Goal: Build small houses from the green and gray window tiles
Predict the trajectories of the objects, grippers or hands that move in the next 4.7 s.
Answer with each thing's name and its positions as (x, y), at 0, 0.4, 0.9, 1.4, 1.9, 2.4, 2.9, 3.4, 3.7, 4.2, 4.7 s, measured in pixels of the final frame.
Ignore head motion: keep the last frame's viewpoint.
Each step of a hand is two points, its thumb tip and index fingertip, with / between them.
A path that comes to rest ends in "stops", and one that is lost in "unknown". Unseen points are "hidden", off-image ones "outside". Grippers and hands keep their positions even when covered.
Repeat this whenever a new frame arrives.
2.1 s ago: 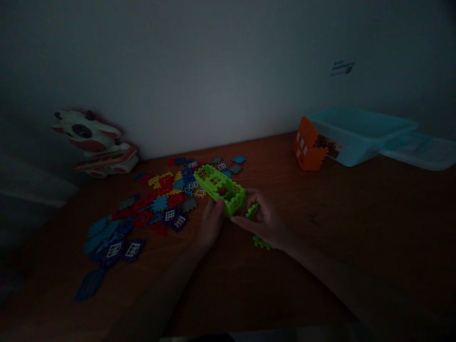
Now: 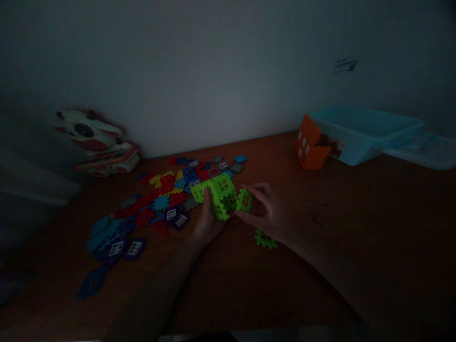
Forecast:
green window-tile house: (216, 193) (217, 191) (215, 189) (216, 190) (218, 191) (214, 190) (217, 190) (208, 190) (206, 190) (211, 193) (216, 196)
green window tile: (244, 199) (243, 203) (247, 198) (248, 189) (250, 195) (255, 197) (255, 204) (256, 212) stops
left hand: (207, 186)/(230, 185) (213, 190)/(234, 188) (213, 192)/(235, 190) (210, 188)/(234, 189) (214, 189)/(235, 189) (208, 187)/(218, 180) (209, 188)/(221, 181) (201, 186)/(213, 181) (203, 188)/(210, 180) (204, 188)/(216, 184) (200, 188)/(227, 188)
right hand: (238, 214)/(240, 188) (236, 214)/(238, 189) (241, 202)/(246, 191) (247, 193)/(249, 179) (243, 200)/(243, 186) (257, 194)/(255, 192) (252, 210)/(253, 200) (253, 219)/(251, 207) (252, 220)/(247, 206) (250, 217)/(246, 203) (253, 218)/(251, 205)

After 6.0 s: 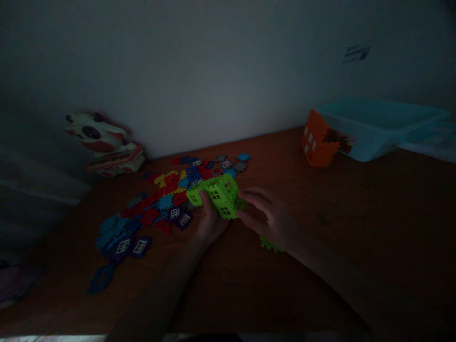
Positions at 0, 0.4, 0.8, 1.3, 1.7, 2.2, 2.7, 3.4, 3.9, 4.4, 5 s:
green window-tile house: (217, 194) (217, 194) (219, 195) (212, 191) (207, 194) (206, 195) (207, 191) (220, 192) (226, 191) (234, 187) (227, 184)
left hand: (201, 188)/(227, 181) (202, 187)/(231, 185) (203, 187)/(231, 186) (207, 185)/(226, 181) (229, 197)/(229, 188) (235, 201)/(232, 189) (220, 193)/(223, 183) (214, 190)/(231, 187) (224, 193)/(242, 195) (225, 193)/(239, 189) (223, 195)/(236, 193)
right hand: (240, 213)/(237, 196) (238, 218)/(233, 197) (237, 221)/(230, 200) (239, 213)/(231, 190) (235, 220)/(239, 186) (235, 231)/(240, 189) (235, 222)/(233, 189) (239, 216)/(234, 190) (248, 206)/(243, 184) (253, 201)/(246, 187) (243, 196)/(242, 212)

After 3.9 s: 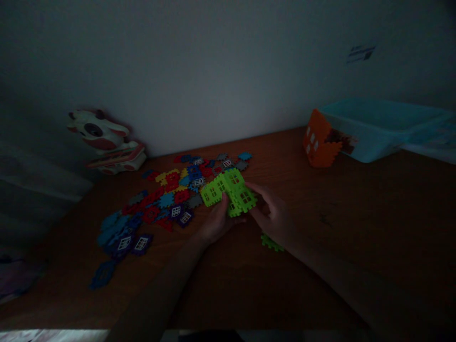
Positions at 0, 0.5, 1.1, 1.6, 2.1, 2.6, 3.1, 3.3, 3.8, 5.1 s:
green window-tile house: (228, 190) (236, 186) (229, 183) (230, 187) (229, 188) (229, 189) (229, 188) (230, 188) (230, 186) (242, 187)
left hand: (225, 192)/(243, 193) (227, 191)/(241, 188) (225, 193)/(238, 192) (238, 208)/(239, 198) (237, 209)/(239, 200) (237, 208)/(238, 200) (241, 215)/(242, 202) (241, 214)/(241, 204) (230, 197)/(235, 193) (241, 200)/(239, 192)
right hand: (250, 204)/(245, 183) (255, 200)/(248, 186) (245, 195)/(244, 211) (245, 200)/(242, 203) (243, 204)/(239, 206) (243, 203)/(239, 206) (243, 205)/(241, 208) (243, 205)/(240, 208) (245, 198)/(244, 202) (247, 202)/(240, 195)

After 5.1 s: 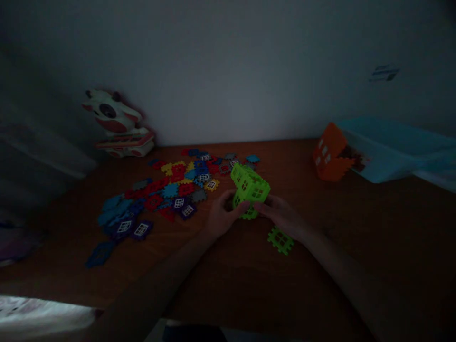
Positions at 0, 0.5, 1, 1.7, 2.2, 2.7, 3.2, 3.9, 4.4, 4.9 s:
green window-tile house: (249, 189) (250, 185) (252, 183) (240, 197) (226, 198) (224, 195) (223, 193) (227, 201) (243, 214) (259, 230)
green window tile: (281, 240) (281, 240) (281, 240) (281, 240) (281, 240) (275, 225) (280, 224) (286, 179) (284, 176) (277, 188)
left hand: (248, 201)/(245, 193) (254, 211)/(245, 193) (255, 208)/(244, 188) (212, 181)/(234, 181) (202, 179)/(227, 180) (200, 176)/(220, 177) (218, 184)/(214, 178) (212, 175)/(222, 179) (245, 179)/(251, 180) (256, 191)/(265, 195)
right hand: (254, 204)/(246, 196) (258, 207)/(252, 201) (259, 204)/(254, 198) (273, 208)/(261, 192) (254, 219)/(256, 214) (268, 240)/(271, 221) (288, 235)/(280, 216) (283, 180)/(285, 175) (287, 173)/(283, 175) (279, 179)/(272, 180)

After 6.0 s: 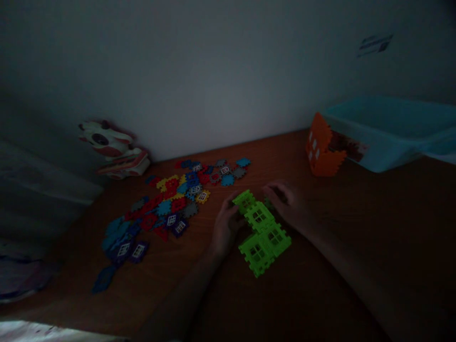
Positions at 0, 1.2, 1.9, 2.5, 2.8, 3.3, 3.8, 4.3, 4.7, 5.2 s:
green window-tile house: (262, 233) (259, 236) (254, 235) (257, 237) (248, 215) (242, 207) (238, 212) (239, 211) (237, 210) (227, 207)
left hand: (239, 205)/(239, 194) (255, 219)/(252, 227) (251, 213)/(247, 222) (252, 214)/(245, 224) (235, 201)/(238, 206) (228, 199)/(232, 202) (226, 197)/(230, 201) (229, 199)/(234, 203) (225, 200)/(230, 202) (208, 188)/(220, 184)
right hand: (264, 189)/(262, 191) (256, 199)/(257, 205) (252, 211)/(252, 206) (251, 211)/(256, 218) (262, 194)/(258, 197) (248, 215)/(250, 192) (248, 213)/(242, 194) (250, 213)/(244, 193) (271, 206)/(255, 186) (263, 210)/(268, 196)

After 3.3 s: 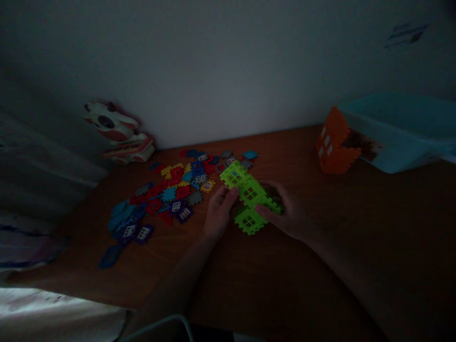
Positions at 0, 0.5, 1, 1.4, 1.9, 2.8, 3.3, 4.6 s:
green window-tile house: (249, 198) (246, 202) (247, 201) (245, 199) (234, 197) (244, 217) (248, 225) (234, 220)
green window tile: hidden hidden hidden (276, 197) (279, 197) (256, 172) (246, 184) (249, 166)
left hand: (237, 188)/(239, 192) (236, 185)/(238, 191) (238, 188)/(242, 193) (235, 189)/(238, 191) (216, 177)/(228, 174) (231, 180)/(247, 188) (238, 184)/(250, 192) (224, 189)/(236, 186)
right hand: (255, 206)/(258, 183) (256, 203)/(251, 185) (259, 204)/(253, 184) (282, 198)/(264, 178) (269, 203)/(274, 190) (249, 165)/(248, 164) (241, 172)/(242, 176) (246, 158)/(245, 154)

